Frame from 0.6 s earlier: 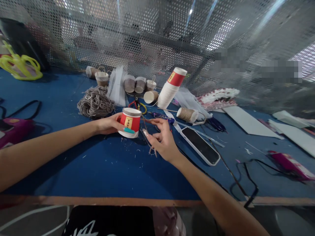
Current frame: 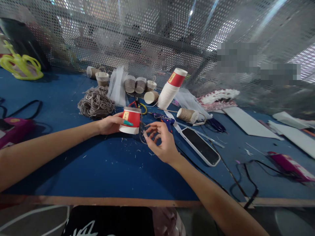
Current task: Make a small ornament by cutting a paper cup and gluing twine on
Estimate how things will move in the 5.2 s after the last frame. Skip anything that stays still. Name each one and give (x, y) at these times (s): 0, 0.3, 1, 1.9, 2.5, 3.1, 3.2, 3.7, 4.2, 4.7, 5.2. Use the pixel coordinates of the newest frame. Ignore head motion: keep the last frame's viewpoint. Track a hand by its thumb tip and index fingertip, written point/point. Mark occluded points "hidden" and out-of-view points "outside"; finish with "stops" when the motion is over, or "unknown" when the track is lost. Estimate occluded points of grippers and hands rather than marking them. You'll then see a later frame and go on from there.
blue hot glue gun: (166, 121) (166, 122) (166, 120) (172, 116) (164, 118) stops
length of gray-brown twine: (142, 130) (140, 128) (142, 134) (133, 130) (140, 131) (141, 132) (141, 132) (139, 131) (137, 131) stops
left hand: (127, 123)/(137, 117) (129, 130)/(137, 120) (126, 135)/(139, 120) (114, 123)/(138, 121) (119, 127)/(138, 123) (121, 131)/(138, 126) (121, 131)/(137, 126) (120, 131)/(137, 125) (124, 134)/(138, 127) (126, 134)/(138, 127) (124, 132)/(139, 125)
right hand: (145, 137)/(150, 126) (160, 122)/(169, 121) (157, 121)/(167, 129) (159, 122)/(169, 124) (154, 127)/(161, 125) (157, 126)/(162, 123) stops

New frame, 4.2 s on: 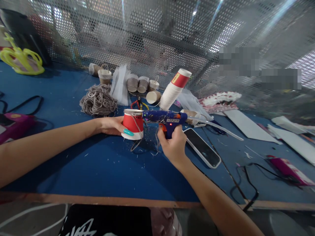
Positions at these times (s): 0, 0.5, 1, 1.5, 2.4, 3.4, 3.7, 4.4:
red and white paper cup: (133, 124) (134, 124) (134, 124) (134, 124) (132, 123) (131, 122) (132, 120) (132, 131)
blue hot glue gun: (167, 119) (167, 119) (168, 119) (168, 119) (170, 118) (171, 116) (172, 114) (168, 127)
length of gray-brown twine: (139, 131) (141, 132) (139, 133) (137, 134) (131, 136) (128, 136) (131, 134) (134, 143)
left hand: (126, 133)/(140, 127) (129, 133)/(140, 127) (127, 132)/(141, 124) (128, 132)/(140, 123) (123, 127)/(141, 122) (120, 124)/(140, 121) (123, 122)/(141, 118) (134, 131)/(135, 130)
right hand: (160, 127)/(164, 122) (160, 128)/(164, 122) (161, 127)/(165, 123) (162, 127)/(165, 122) (163, 126)/(167, 126) (165, 125)/(169, 124) (162, 120)/(169, 122) (160, 137)/(161, 128)

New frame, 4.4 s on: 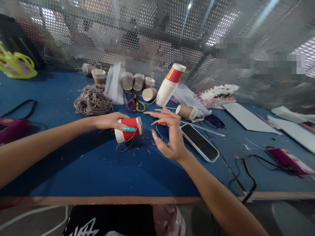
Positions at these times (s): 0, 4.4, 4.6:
red and white paper cup: (128, 129) hidden (124, 114)
length of gray-brown twine: (130, 142) hidden (133, 127)
right hand: (156, 134)/(155, 124) (149, 140)/(148, 142) (151, 141)/(151, 143)

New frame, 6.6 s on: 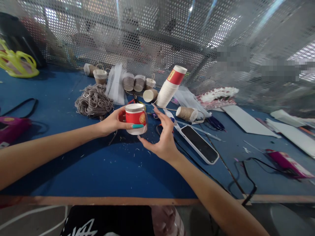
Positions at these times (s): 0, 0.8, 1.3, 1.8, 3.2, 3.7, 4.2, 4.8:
red and white paper cup: (136, 119) (129, 114) (130, 118) stops
blue hot glue gun: (163, 121) (164, 119) (166, 118) (169, 111) (162, 116) stops
length of gray-brown twine: (114, 136) (131, 129) (128, 128) (129, 128) (130, 130) (130, 130) (130, 130) (130, 133)
left hand: (137, 127)/(138, 111) (127, 122)/(133, 108) (121, 120)/(137, 114) (121, 119)/(138, 116) (131, 125)/(140, 118) (130, 125)/(139, 118) (129, 125)/(139, 117) (129, 130)/(137, 121)
right hand: (140, 137)/(157, 113) (162, 118)/(174, 120) (161, 122)/(169, 123) (158, 118)/(170, 119) (156, 125)/(169, 124) stops

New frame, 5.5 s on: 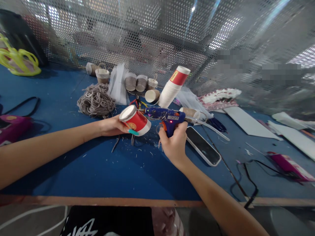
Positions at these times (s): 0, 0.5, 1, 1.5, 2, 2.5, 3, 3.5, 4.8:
length of gray-brown twine: (133, 137) (132, 138) (131, 141) (125, 133) (126, 128) (129, 125) (127, 126) (128, 129) (126, 127)
left hand: (130, 133)/(141, 121) (129, 134)/(144, 116) (129, 137)/(144, 120) (131, 128)/(139, 122) (134, 117)/(138, 115) (135, 117)/(140, 121) (134, 114)/(139, 120) (135, 116)/(138, 123) (136, 113)/(139, 122)
right hand: (161, 126)/(174, 126) (161, 127)/(174, 126) (159, 126)/(173, 126) (161, 118)/(173, 122) (157, 131)/(165, 125) (151, 143)/(156, 140) (150, 143)/(153, 135) (153, 145)/(154, 141) (153, 145)/(154, 142)

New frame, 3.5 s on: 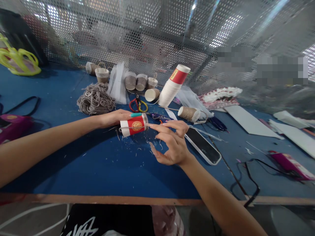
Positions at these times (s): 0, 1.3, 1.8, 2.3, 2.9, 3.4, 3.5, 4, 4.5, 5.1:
red and white paper cup: (134, 125) (133, 123) (133, 122) (133, 119) (131, 116) (131, 114) (130, 112) (130, 112) (128, 110) (129, 109)
length of gray-brown twine: (127, 128) (126, 126) (126, 126) (130, 122) (139, 131) (138, 130) (137, 129) (137, 128) (136, 127) (137, 125)
left hand: (134, 115)/(138, 122) (135, 112)/(139, 121) (134, 111)/(139, 117) (134, 107)/(139, 115) (131, 105)/(138, 112) (130, 104)/(136, 110) (129, 103)/(136, 109) (129, 103)/(136, 108) (127, 101)/(133, 109) (128, 102)/(134, 110)
right hand: (153, 144)/(154, 140) (153, 144)/(154, 141) (154, 144)/(155, 145) (151, 143)/(151, 139) (148, 141)/(149, 131) (147, 139)/(149, 136) (147, 138)/(150, 137) (144, 138)/(147, 134) (147, 136)/(150, 135) (143, 136)/(145, 132)

